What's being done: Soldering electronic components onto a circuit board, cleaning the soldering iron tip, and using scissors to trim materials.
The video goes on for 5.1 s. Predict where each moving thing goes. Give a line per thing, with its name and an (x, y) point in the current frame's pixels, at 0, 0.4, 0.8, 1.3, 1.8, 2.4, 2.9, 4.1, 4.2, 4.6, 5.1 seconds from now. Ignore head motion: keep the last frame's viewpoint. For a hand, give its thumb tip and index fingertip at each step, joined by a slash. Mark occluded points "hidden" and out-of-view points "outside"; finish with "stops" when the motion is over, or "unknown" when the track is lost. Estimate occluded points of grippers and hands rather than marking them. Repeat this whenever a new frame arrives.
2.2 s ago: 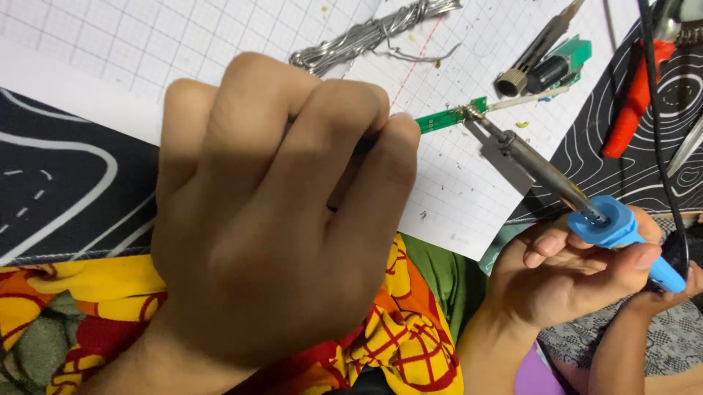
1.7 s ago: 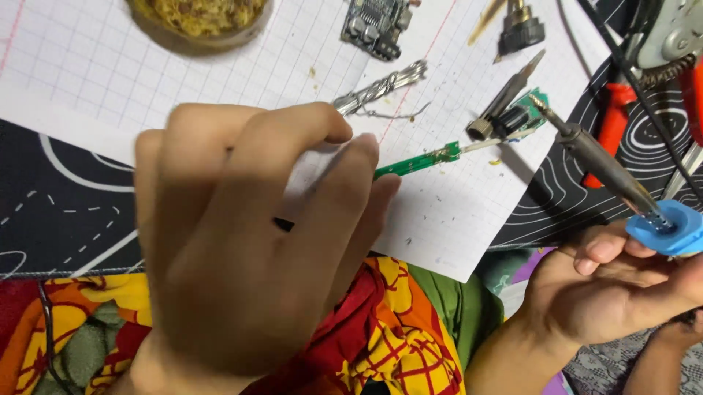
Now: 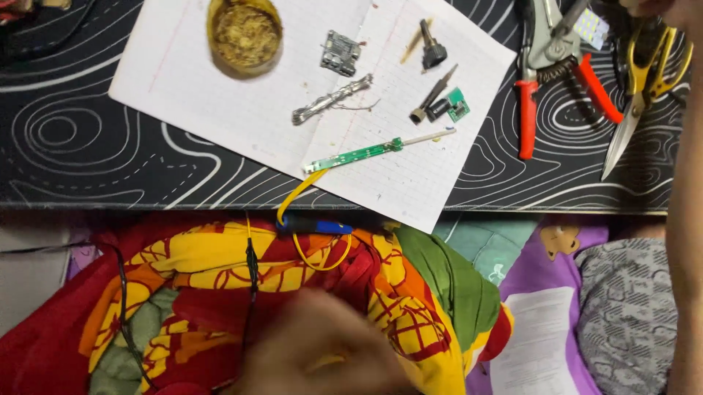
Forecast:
narrow green circuit board with white heating rod: (368, 153) (368, 153) (387, 158) (434, 200) (427, 205) (426, 206) (432, 206) (440, 214) stops
left hand: (345, 270)/(342, 294) (396, 176)/(392, 140) (410, 168)/(418, 141) (472, 221)/(492, 189) (448, 197)/(466, 172) (444, 205)/(464, 175) (460, 204)/(475, 177) (469, 218)/(479, 195) (472, 220)/(479, 196) (479, 226)/(489, 200) (477, 200)/(491, 195)

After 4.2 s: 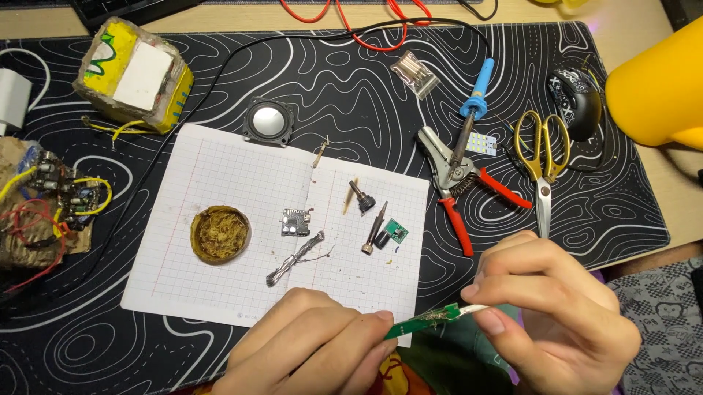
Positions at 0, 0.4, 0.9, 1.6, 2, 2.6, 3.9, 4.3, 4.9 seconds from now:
narrow green circuit board with white heating rod: (422, 320) (423, 321) (420, 320) (411, 311) (369, 285) (299, 258) outside outside outside
blue and black handle with yellow cord: (352, 355) (352, 355) (352, 355) (352, 355) (352, 355) (352, 355) outside outside outside
left hand: (396, 348)/(388, 333) (394, 356)/(392, 336) (396, 331)/(395, 330) (388, 328)/(388, 316) (355, 310)/(356, 288) (309, 307)/(307, 282) outside outside outside
right hand: (474, 319)/(475, 294) (471, 318)/(474, 294) (431, 334)/(452, 292) (430, 321)/(454, 284) (505, 254)/(520, 258) (372, 369)/(366, 325) outside outside outside/(337, 390)

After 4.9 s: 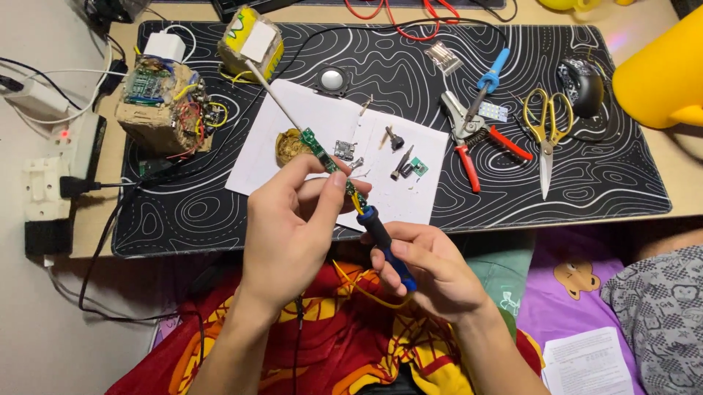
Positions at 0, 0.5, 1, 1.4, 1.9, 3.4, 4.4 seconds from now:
narrow green circuit board with white heating rod: (323, 156) (323, 172) (331, 202) (330, 198) (318, 198) (321, 189) (348, 195)
blue and black handle with yellow cord: (386, 247) (383, 255) (395, 265) (395, 267) (402, 265) (389, 280) (389, 280)
left hand: (342, 184)/(346, 182) (341, 210)/(346, 206) (354, 241)/(362, 223) (354, 236)/(355, 231) (347, 234)/(351, 227) (348, 224)/(352, 212) (362, 227)/(373, 220)
right hand: (394, 245)/(370, 239) (397, 266)/(378, 241) (410, 272)/(383, 255) (410, 277)/(386, 259) (408, 281)/(393, 253) (388, 261)/(388, 243) (401, 270)/(407, 259)

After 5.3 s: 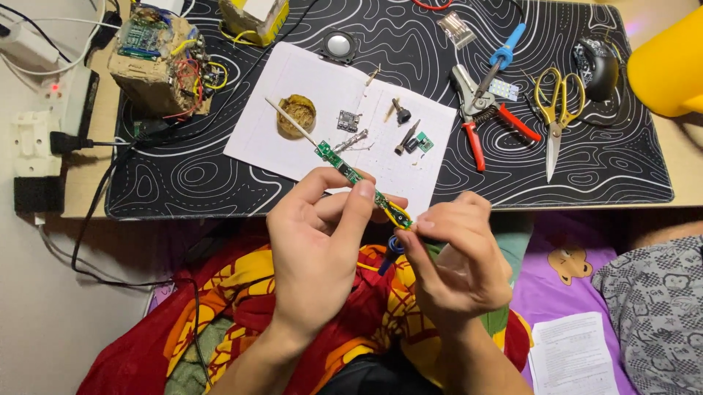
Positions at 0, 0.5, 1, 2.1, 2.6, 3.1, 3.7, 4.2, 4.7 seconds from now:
narrow green circuit board with white heating rod: (343, 168) (353, 189) (355, 186) (340, 139) (345, 152) (356, 162) (353, 159) (347, 159) (380, 119)
blue and black handle with yellow cord: (391, 253) (391, 253) (391, 253) (384, 212) (382, 218) (383, 219) (381, 219) (376, 218) (389, 194)
left hand: (369, 190)/(362, 198) (378, 210)/(376, 213) (379, 206)/(382, 210) (360, 169)/(360, 159) (367, 180)/(363, 165) (372, 190)/(366, 186) (350, 159)/(363, 156) (347, 160)/(358, 160) (164, 190)/(179, 194)
right hand: (399, 228)/(426, 226) (414, 233)/(444, 233) (416, 227)/(431, 216) (385, 225)/(377, 200) (392, 230)/(379, 207) (390, 232)/(380, 206) (385, 227)/(370, 210) (381, 222)/(365, 207) (394, 180)/(371, 172)

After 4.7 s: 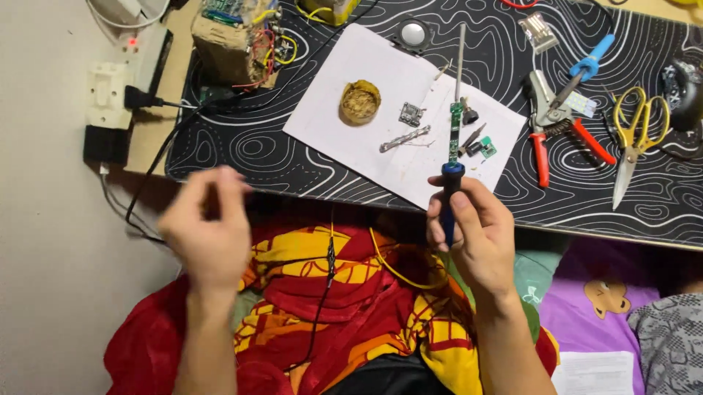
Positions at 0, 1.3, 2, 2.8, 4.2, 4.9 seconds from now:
narrow green circuit board with white heating rod: (455, 126) (463, 107) (463, 110) (461, 112) (376, 187) (367, 194)
blue and black handle with yellow cord: (449, 203) (450, 176) (450, 180) (449, 180) (418, 229) (415, 234)
black power plug with cord: hidden (117, 55) (118, 58) (120, 56) (217, 112) (217, 112)
left hand: (233, 165)/(245, 172) (88, 51)/(95, 46) (90, 51)/(94, 49) (90, 45)/(94, 47) (373, 162)/(403, 156) (351, 159)/(377, 147)
right hand: (458, 190)/(433, 178) (458, 171)/(436, 152) (456, 174)/(436, 155) (454, 178)/(435, 159) (419, 241)/(408, 217) (415, 243)/(402, 223)

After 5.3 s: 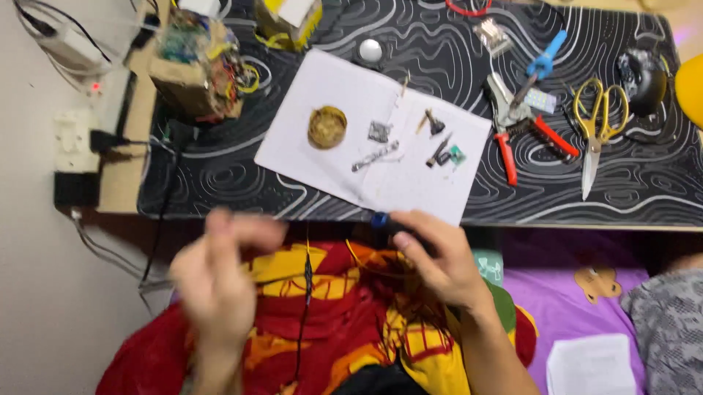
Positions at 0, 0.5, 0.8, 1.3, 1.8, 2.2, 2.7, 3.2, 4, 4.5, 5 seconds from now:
narrow green circuit board with white heating rod: (357, 204) (456, 153) (466, 146) (472, 142) (462, 162) (436, 181) (409, 160) (449, 154) (452, 162) (450, 164) (491, 147)
blue and black handle with yellow cord: (395, 228) (457, 213) (462, 211) (445, 223) (438, 239) (406, 257) (393, 232) (418, 222) (421, 219) (417, 237) (427, 252)
right hand: (401, 237)/(390, 214) (462, 212)/(450, 195) (468, 206)/(448, 191) (456, 216)/(439, 196) (449, 237)/(426, 215) (408, 265)/(411, 255) (623, 129)/(615, 118) (461, 167)/(442, 161) (448, 177)/(444, 181) (444, 173)/(444, 182) (487, 156)/(482, 157)

